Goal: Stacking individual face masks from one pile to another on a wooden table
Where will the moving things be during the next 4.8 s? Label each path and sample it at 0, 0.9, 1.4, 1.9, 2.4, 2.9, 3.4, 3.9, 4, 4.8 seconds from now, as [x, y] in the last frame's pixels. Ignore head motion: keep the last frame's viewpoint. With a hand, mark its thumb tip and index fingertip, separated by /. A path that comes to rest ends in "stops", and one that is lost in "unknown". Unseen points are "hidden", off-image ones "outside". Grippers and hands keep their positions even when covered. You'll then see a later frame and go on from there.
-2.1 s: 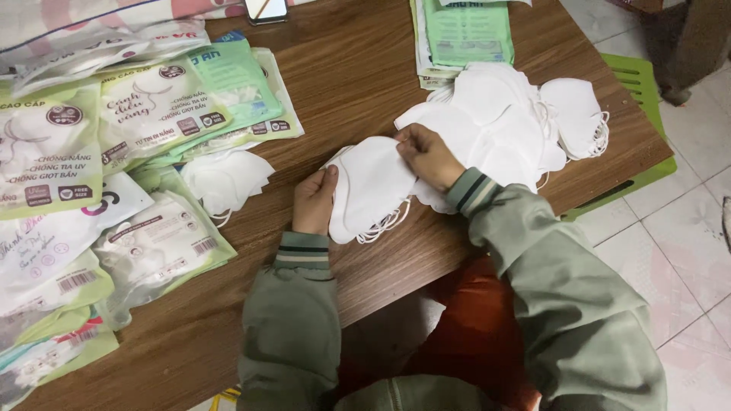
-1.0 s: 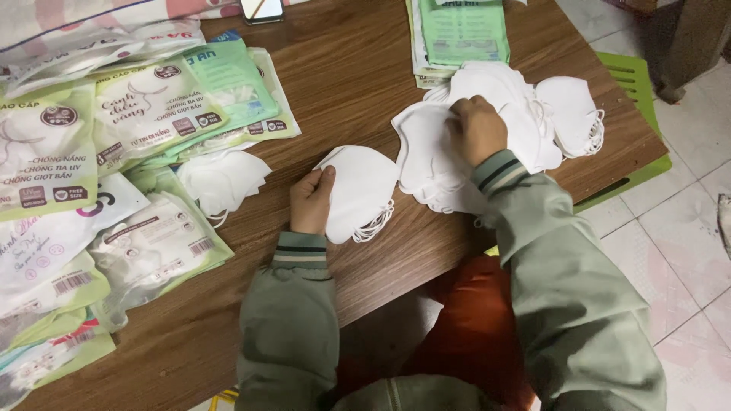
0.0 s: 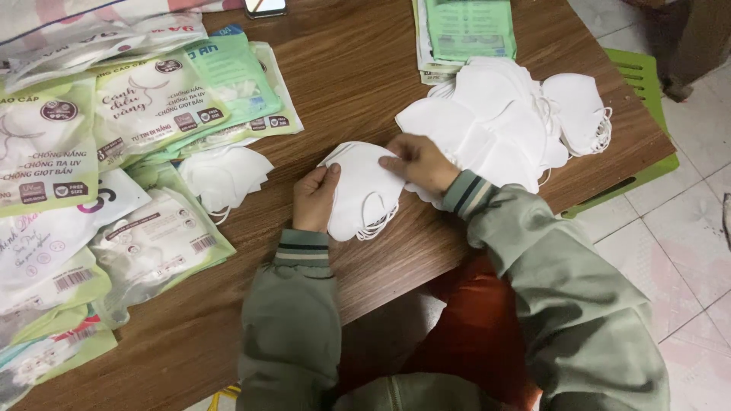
white face mask: hidden [429, 136] [388, 152] [365, 183] [365, 187] [364, 187] [364, 187] [362, 187] [355, 190] hidden
white face mask: hidden hidden hidden hidden [426, 135] [426, 135] [426, 137] [426, 113] [405, 140] [367, 187]
left hand: [334, 164]/[341, 172] [326, 165]/[330, 160] [330, 168]/[332, 153] [330, 164]/[333, 164] [334, 163]/[337, 164] [333, 164]/[335, 164] [334, 164]/[337, 165] [333, 163]/[342, 168] [334, 160]/[336, 165] [337, 160]/[342, 164]
right hand: [383, 157]/[385, 156] [448, 127]/[452, 101] [405, 128]/[407, 122] [415, 125]/[416, 111] [435, 133]/[456, 90] [434, 134]/[458, 93] [442, 129]/[445, 107] [462, 87]/[467, 82] [436, 114]/[436, 97] [420, 132]/[418, 117]

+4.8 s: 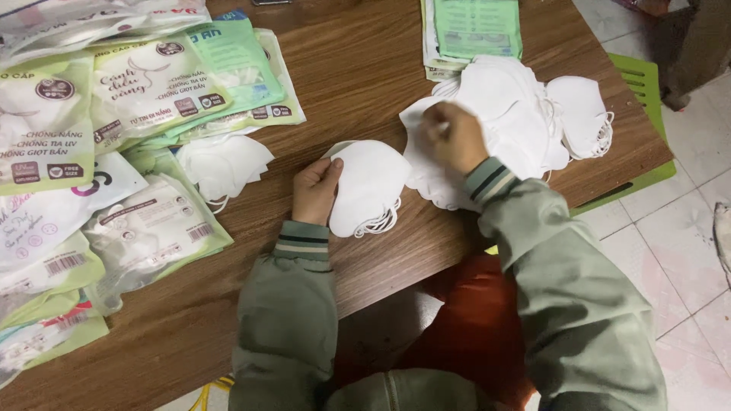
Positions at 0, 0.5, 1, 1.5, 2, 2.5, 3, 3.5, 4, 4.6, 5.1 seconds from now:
white face mask: hidden [432, 135] [430, 115] [369, 179] [367, 184] [366, 185] [367, 187] hidden hidden hidden hidden
white face mask: hidden hidden hidden hidden [432, 135] [432, 136] [445, 121] [377, 172] [365, 185] stops
left hand: [340, 157]/[345, 161] [340, 161]/[341, 165] [338, 159]/[339, 177] [337, 156]/[341, 156] [338, 159]/[341, 162] [336, 160]/[340, 162] [345, 167]/[332, 147] [337, 167]/[334, 164] [342, 170]/[327, 159] [343, 171]/[350, 164] [344, 170]/[351, 165]
right hand: [425, 132]/[424, 117] [448, 137]/[458, 95] [463, 90]/[466, 86] [390, 150]/[391, 150] [456, 128]/[466, 100] [455, 133]/[471, 95] [467, 96]/[476, 84] [397, 147]/[399, 147] [386, 166]/[389, 166] [460, 147]/[480, 119] [466, 143]/[472, 121]

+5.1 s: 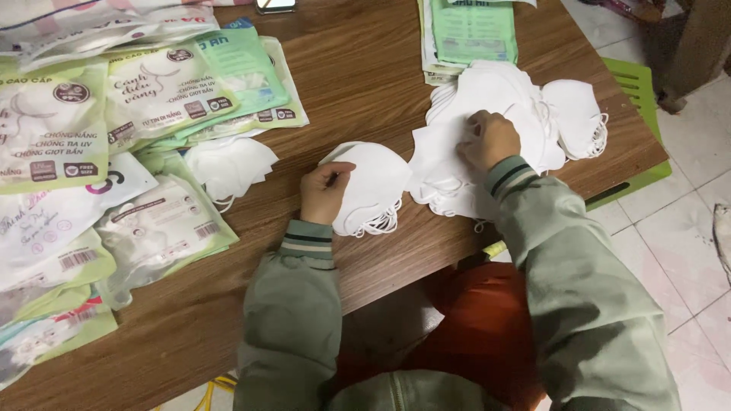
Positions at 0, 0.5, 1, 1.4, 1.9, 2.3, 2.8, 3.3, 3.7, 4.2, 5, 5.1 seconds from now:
white face mask: [442, 158] [443, 151] [402, 159] [372, 186] [369, 183] hidden hidden hidden hidden hidden hidden hidden
white face mask: hidden hidden hidden hidden [445, 113] [374, 176] [374, 181] [364, 178] [366, 181] hidden hidden hidden
white face mask: hidden hidden hidden hidden hidden hidden hidden [445, 170] [461, 110] [377, 179] stops
left hand: [346, 173]/[353, 167] [346, 172]/[353, 165] [344, 162]/[350, 160] [339, 160]/[345, 165] [339, 160]/[330, 186] [335, 155]/[342, 160] [340, 160]/[341, 155] [323, 161]/[330, 155] [327, 162]/[337, 159] [339, 163]/[345, 158] [353, 175]/[355, 157] [348, 171]/[352, 159]
right hand: [464, 146]/[470, 125] [470, 120]/[470, 115] [433, 123]/[434, 116] [399, 158]/[393, 142] [485, 96]/[485, 87] [404, 156]/[401, 152] [422, 143]/[426, 126] [459, 152]/[471, 135] [501, 90]/[508, 91] [403, 143]/[407, 140] [395, 152]/[396, 132] [415, 138]/[413, 127]

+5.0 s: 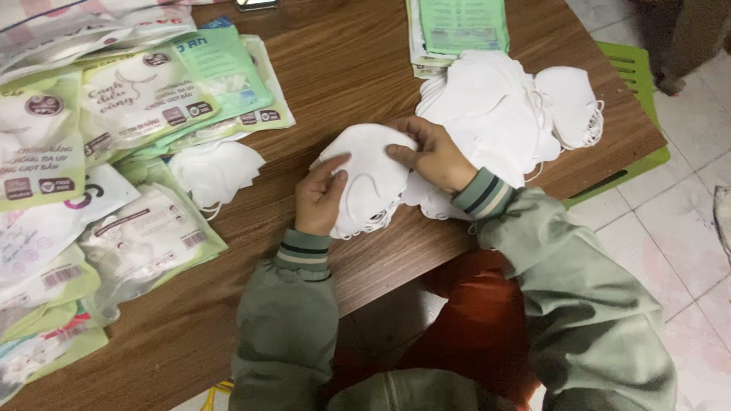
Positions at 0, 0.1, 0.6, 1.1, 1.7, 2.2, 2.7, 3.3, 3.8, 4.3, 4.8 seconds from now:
white face mask: hidden hidden [437, 169] [425, 123] [320, 156] [293, 164] [342, 166] [349, 173] [351, 174] [351, 173] hidden
stack of white face masks: [363, 190] [362, 189] [360, 188] [358, 186] [367, 185] [351, 191] [431, 116] [414, 107] stops
white face mask: hidden hidden hidden hidden hidden hidden [426, 118] [420, 118] [420, 118] [417, 121] [371, 150]
left hand: [342, 173]/[343, 155] [337, 170]/[340, 157] [332, 169]/[330, 154] [338, 169]/[339, 155] [289, 160]/[294, 156] [275, 154]/[281, 150] [311, 153]/[315, 155] [322, 158]/[324, 162] [322, 159]/[327, 163] [324, 158]/[328, 162] [324, 156]/[328, 156]
right hand: [383, 149]/[384, 128] [403, 133]/[401, 122] [451, 154]/[457, 122] [448, 99]/[449, 95] [400, 127]/[406, 123] [352, 187]/[366, 152] [444, 119]/[453, 78] [443, 117]/[454, 84] [433, 123]/[449, 92] [436, 111]/[443, 94] [390, 116]/[394, 113]

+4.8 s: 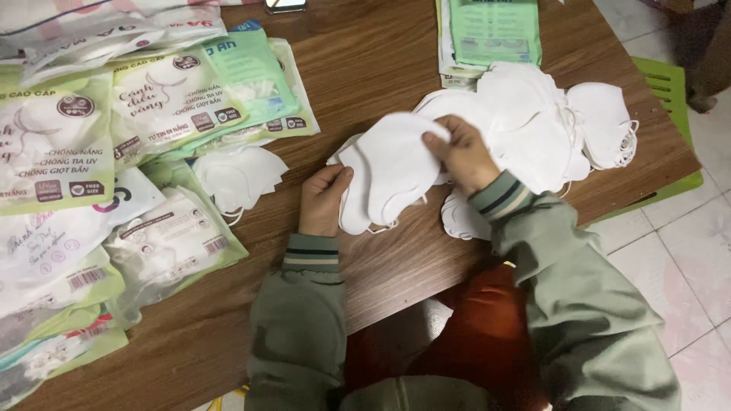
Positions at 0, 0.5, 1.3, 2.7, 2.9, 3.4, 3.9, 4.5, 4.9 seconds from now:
white face mask: [399, 163] [375, 181] [375, 193] hidden hidden hidden hidden hidden hidden
white face mask: hidden hidden [449, 133] [409, 166] [388, 181] [377, 192] [377, 192] hidden hidden
white face mask: hidden hidden hidden hidden hidden [446, 132] [448, 133] [391, 175] [378, 189]
left hand: [350, 167]/[353, 167] [354, 170]/[351, 175] [359, 179]/[365, 169] [349, 164]/[356, 161] [349, 159]/[362, 161] [348, 167]/[353, 176] [350, 163]/[356, 174] stops
right hand: [422, 131]/[425, 127] [394, 159]/[407, 147] [455, 127]/[484, 85] [422, 145]/[431, 133] [400, 159]/[408, 149] [462, 135]/[477, 97] [470, 126]/[479, 101] [402, 148]/[406, 142] [387, 161]/[393, 155]

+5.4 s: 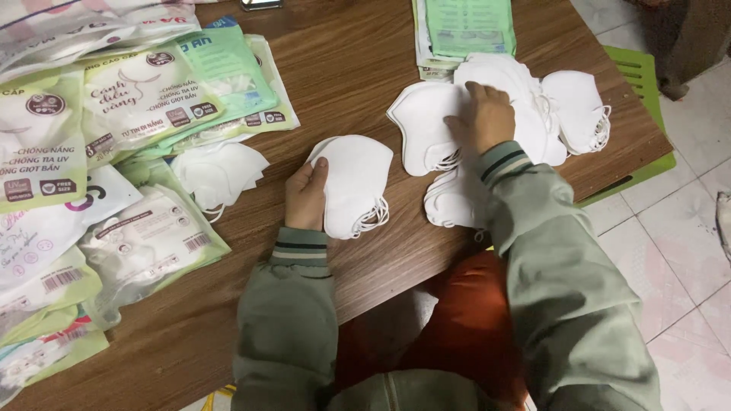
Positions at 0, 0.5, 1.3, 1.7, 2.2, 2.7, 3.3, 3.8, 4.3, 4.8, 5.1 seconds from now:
white face mask: [424, 126] [424, 126] [423, 123] [403, 132] [353, 179] [353, 182] [351, 184] [351, 183] hidden hidden hidden
white face mask: hidden hidden hidden hidden [422, 115] [422, 115] [420, 123] [415, 102] [357, 184] stops
left hand: [323, 157]/[333, 162] [322, 154]/[334, 164] [320, 155]/[329, 163] [319, 150]/[329, 158] [321, 151]/[330, 155] [326, 154]/[334, 159] [330, 165]/[306, 135] [331, 165]/[335, 157] [331, 160]/[333, 164] stops
right hand: [450, 122]/[466, 84] [457, 119]/[462, 93] [460, 102]/[457, 97] [434, 100]/[434, 95] [379, 146]/[379, 140] [380, 150]/[380, 143] [438, 123]/[452, 88] [444, 85]/[448, 85] [370, 152]/[369, 149] [440, 127]/[457, 85] [447, 105]/[451, 92]

